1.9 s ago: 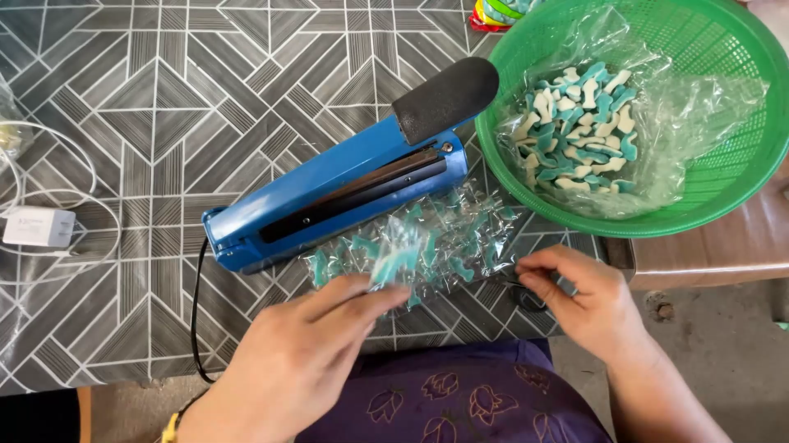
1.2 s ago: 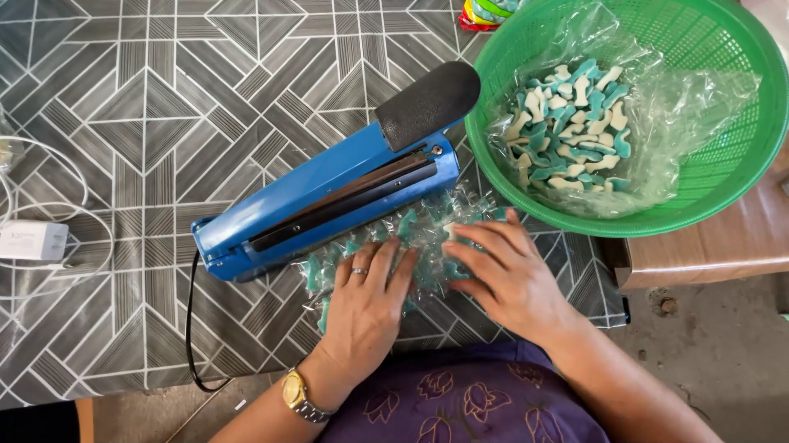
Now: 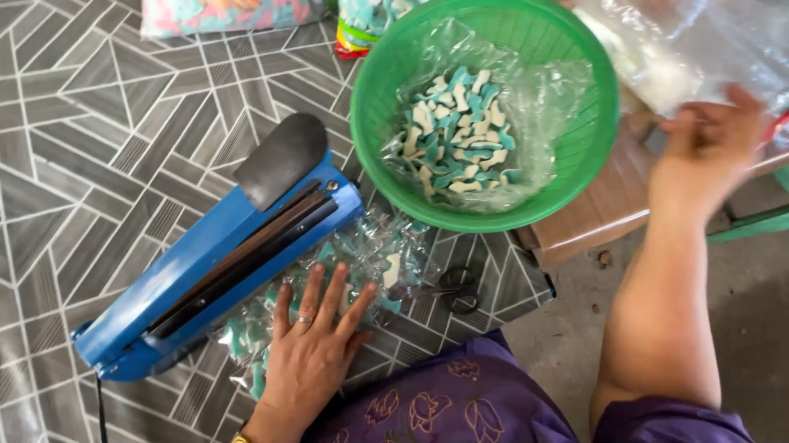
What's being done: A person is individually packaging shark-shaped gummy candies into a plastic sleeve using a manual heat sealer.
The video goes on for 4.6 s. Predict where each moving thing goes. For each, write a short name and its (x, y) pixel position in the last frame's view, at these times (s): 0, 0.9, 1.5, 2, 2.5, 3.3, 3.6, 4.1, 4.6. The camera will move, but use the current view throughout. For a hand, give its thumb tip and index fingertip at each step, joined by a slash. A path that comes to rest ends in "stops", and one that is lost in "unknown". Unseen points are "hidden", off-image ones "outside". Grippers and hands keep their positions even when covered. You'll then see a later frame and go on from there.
clear plastic sleeve: hidden hidden hidden hidden (584, 323) (334, 315) (343, 311) (335, 297) (315, 298)
left hand: (370, 333)/(373, 284) (310, 272)/(320, 250) (335, 283)/(332, 252) (373, 370)/(392, 317) (391, 380)/(391, 319) (331, 322)/(340, 334) (330, 311)/(340, 312) (314, 288)/(322, 287) (290, 295)/(308, 291)
right hand: (695, 117)/(724, 90) (609, 102)/(613, 98) (602, 111)/(607, 115) unknown

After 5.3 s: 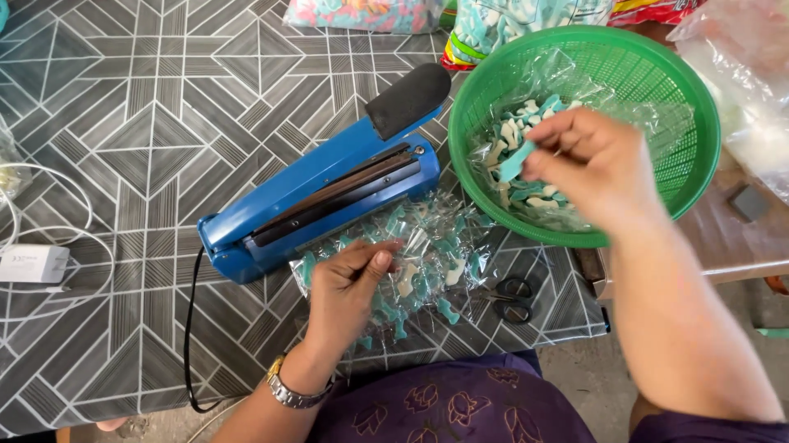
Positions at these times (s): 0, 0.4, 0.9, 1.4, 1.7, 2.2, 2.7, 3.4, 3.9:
clear plastic sleeve: (409, 252) (416, 260) (415, 267) (412, 283) (416, 277) (412, 290) (370, 200) (398, 207) (333, 197)
blue and white shark gummy: (517, 161) (435, 225) (424, 239) (412, 254) (416, 277) (393, 306) (399, 283) (394, 264) (339, 215)
left hand: (389, 255)/(402, 259) (404, 263)/(411, 244) (405, 262)/(412, 254) (407, 267)/(410, 248) (410, 289)/(412, 248) (407, 320)/(412, 294) (387, 284)/(387, 276) (404, 269)/(395, 258) (346, 224)/(352, 232)
right hand: (532, 159)/(528, 145) (455, 222)/(463, 211) (438, 230)/(431, 223) (449, 224)/(441, 219) (428, 261)/(431, 261) (443, 301)/(457, 166) (397, 269)/(399, 263) (411, 239)/(427, 229) (334, 253)/(325, 192)

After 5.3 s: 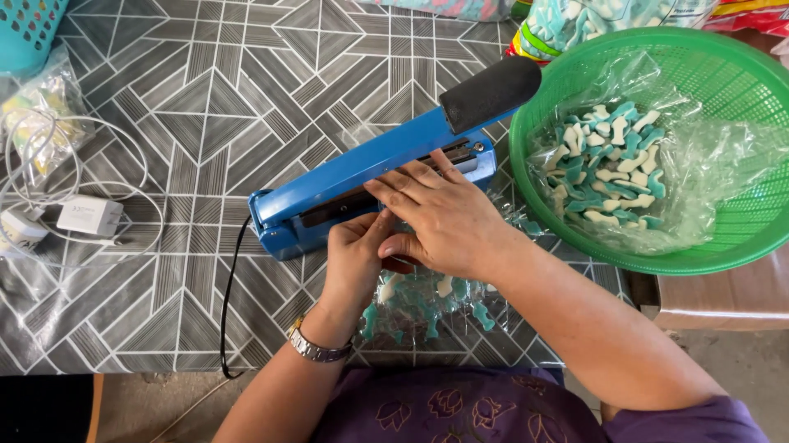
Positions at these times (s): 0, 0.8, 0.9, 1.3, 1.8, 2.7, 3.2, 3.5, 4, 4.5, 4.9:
blue heat sealer with black handle: (382, 172) (382, 172) (382, 175) (380, 184) (379, 187) (380, 186) (378, 186) (380, 188) (379, 190) (381, 177) (382, 169)
left hand: (390, 209)/(407, 238) (390, 211)/(411, 224) (390, 211)/(411, 224) (393, 210)/(412, 223) (394, 207)/(413, 221) (397, 209)/(407, 219) (400, 208)/(413, 225) (401, 210)/(414, 226) (404, 211)/(415, 220) stops
right hand: (377, 247)/(369, 182) (436, 24)/(443, 9) unknown

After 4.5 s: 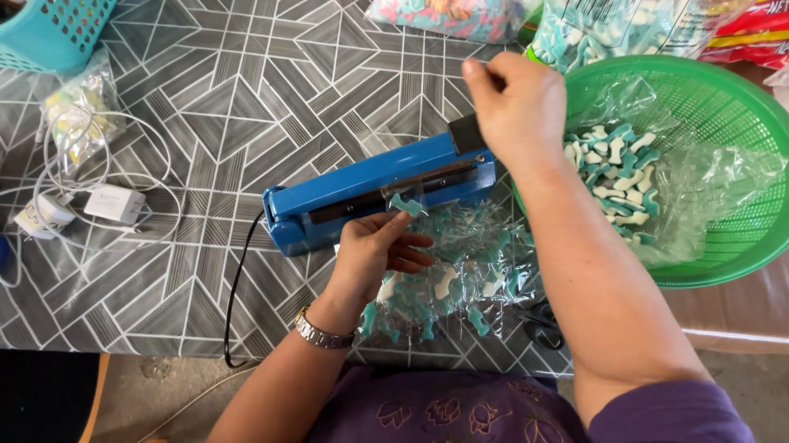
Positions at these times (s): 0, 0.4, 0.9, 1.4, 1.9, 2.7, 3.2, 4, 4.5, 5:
left hand: (408, 213)/(419, 221) (409, 214)/(418, 219) (408, 215)/(416, 220) (402, 212)/(413, 223) (405, 208)/(416, 222) (396, 202)/(409, 218) (389, 203)/(401, 211) (401, 214)/(408, 219) (403, 208)/(410, 219) (402, 205)/(411, 218)
right hand: (467, 63)/(485, 98) (495, 161)/(507, 115) (395, 251)/(406, 173) (372, 256)/(379, 182) (401, 243)/(410, 170) (423, 198)/(421, 213) (413, 195)/(411, 212) (417, 159)/(419, 145) (406, 173)/(421, 171) (411, 174)/(418, 165)

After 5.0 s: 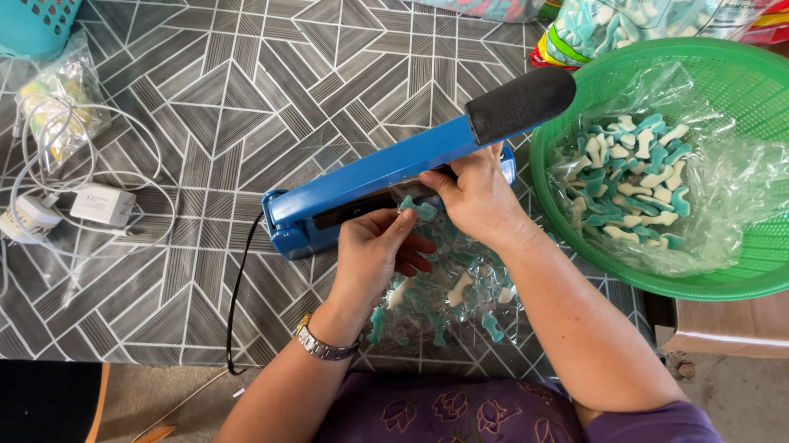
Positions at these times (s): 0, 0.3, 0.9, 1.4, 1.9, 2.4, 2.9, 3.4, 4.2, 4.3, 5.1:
blue heat sealer with black handle: (404, 171) (404, 171) (404, 171) (399, 178) (396, 187) (395, 192) (396, 190) (395, 189) (399, 179) (399, 177) (403, 174)
left hand: (415, 210)/(423, 223) (418, 217)/(426, 227) (415, 228)/(427, 236) (415, 227)/(429, 239) (415, 227)/(428, 239) (417, 230)/(423, 234) (412, 228)/(422, 231) (414, 227)/(424, 234) (413, 229)/(417, 231) stops
right hand: (423, 174)/(431, 164) (426, 170)/(432, 148) (458, 195)/(452, 182) (445, 57)/(491, 72) (455, 79)/(471, 87) (457, 91)/(465, 103) (459, 98)/(465, 105) (460, 98)/(466, 105) (479, 58)/(492, 73) (501, 42)/(500, 68) (401, 265)/(417, 176)

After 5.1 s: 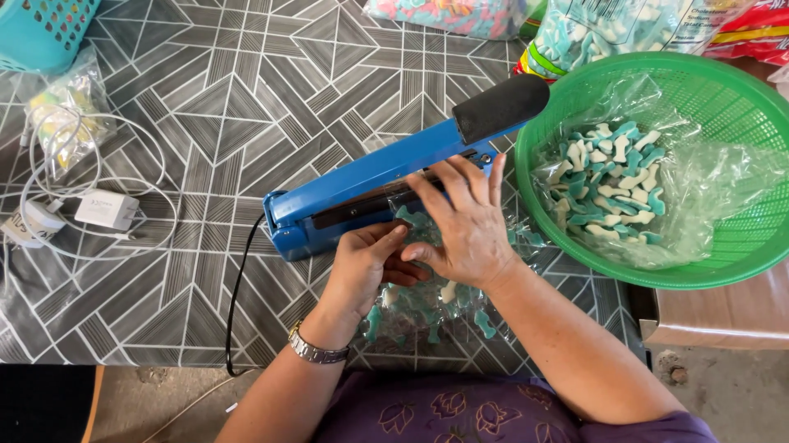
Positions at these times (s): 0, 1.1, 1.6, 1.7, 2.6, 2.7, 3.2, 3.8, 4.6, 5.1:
clear plastic sleeve: (403, 193) (403, 193) (403, 193) (403, 193) (405, 196) (406, 195) (407, 199) (431, 200) (439, 214) (422, 218)
blue and white shark gummy: (412, 219) (411, 217) (410, 218) (411, 218) (413, 220) (413, 221) (411, 222) (434, 233) (444, 255) hidden
left hand: (404, 227)/(409, 227) (404, 228)/(410, 227) (404, 229)/(410, 228) (406, 230)/(412, 230) (410, 226)/(419, 234) (410, 226)/(419, 234) (405, 227)/(413, 233) (428, 244)/(415, 216) (416, 249)/(418, 261) (451, 261)/(441, 260)
right hand: (396, 259)/(409, 177) (415, 240)/(422, 170) (427, 175)/(428, 181) (425, 181)/(424, 179) (419, 178)/(423, 153) (418, 178)/(425, 170) (422, 183)/(432, 173) (453, 221)/(471, 190) (470, 257)/(497, 227) (448, 256)/(449, 253)

